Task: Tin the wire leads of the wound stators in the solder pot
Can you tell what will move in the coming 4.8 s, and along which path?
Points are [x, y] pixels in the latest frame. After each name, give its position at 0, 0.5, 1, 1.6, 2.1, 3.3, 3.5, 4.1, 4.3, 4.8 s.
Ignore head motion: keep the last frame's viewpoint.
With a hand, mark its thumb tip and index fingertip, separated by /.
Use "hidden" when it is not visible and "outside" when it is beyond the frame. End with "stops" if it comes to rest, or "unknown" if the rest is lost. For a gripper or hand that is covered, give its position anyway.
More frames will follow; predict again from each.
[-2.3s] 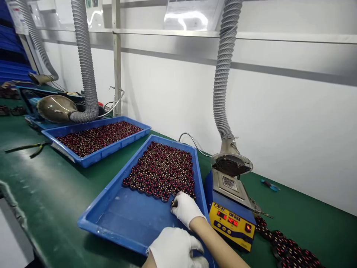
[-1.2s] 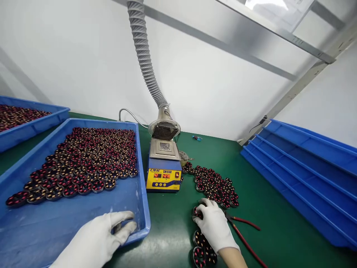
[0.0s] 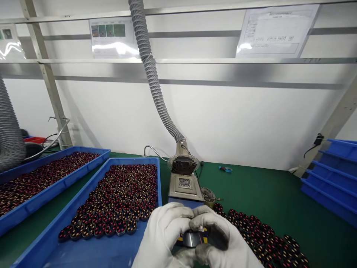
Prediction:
wound stator with red and copper coils: [192, 237] [187, 237] [180, 230] [178, 234] [178, 224] [175, 232] [176, 231] [178, 230] [174, 233] [181, 224]
left hand: [205, 251]/[196, 224] [195, 246]/[187, 225] [185, 233]/[179, 219] [185, 243]/[186, 216] [166, 222]/[174, 211] [164, 232]/[170, 228] [161, 235]/[170, 212] [160, 243]/[174, 230] [152, 227]/[156, 216] [159, 233]/[163, 215]
right hand: [194, 244]/[190, 229] [192, 232]/[192, 225] [202, 225]/[203, 208] [187, 225]/[180, 215] [182, 228]/[180, 210] [183, 230]/[171, 214] [187, 232]/[177, 215] [189, 227]/[174, 215] [190, 228]/[174, 218] [180, 233]/[186, 215]

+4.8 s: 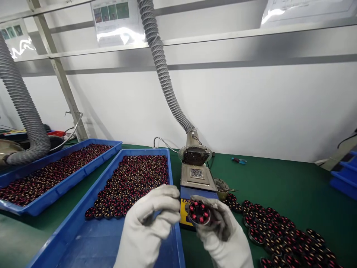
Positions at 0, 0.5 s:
left hand: [177, 220]/[181, 204] [178, 199]/[176, 191]
right hand: [198, 221]/[203, 204] [198, 226]/[205, 227]

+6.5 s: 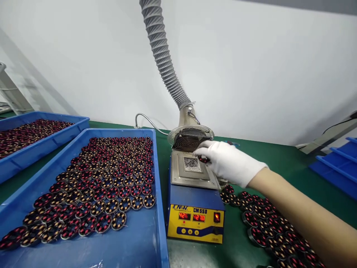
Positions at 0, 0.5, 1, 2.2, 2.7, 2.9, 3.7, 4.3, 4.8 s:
wound stator with red and copper coils: [205, 156] [219, 146] [192, 254] [130, 221] stops
right hand: [208, 159]/[194, 156] [207, 150]/[204, 142] unknown

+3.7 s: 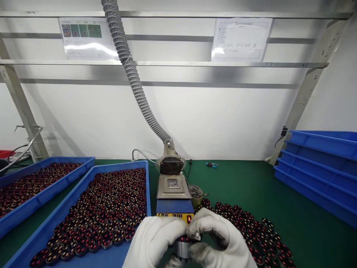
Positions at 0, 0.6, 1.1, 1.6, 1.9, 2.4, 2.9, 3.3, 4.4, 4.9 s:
wound stator with red and copper coils: [184, 246] [188, 257] [179, 234] [171, 229] [169, 232] [170, 234] [165, 235] [173, 231] [169, 235] [169, 236]
right hand: [194, 252]/[188, 240] outside/[193, 252] [185, 227]/[184, 207] [177, 218]/[174, 216] [173, 227]/[172, 212] [176, 223]/[167, 218] [171, 230]/[163, 217] [181, 223]/[172, 219] [178, 231]/[165, 218] [168, 239]/[164, 240]

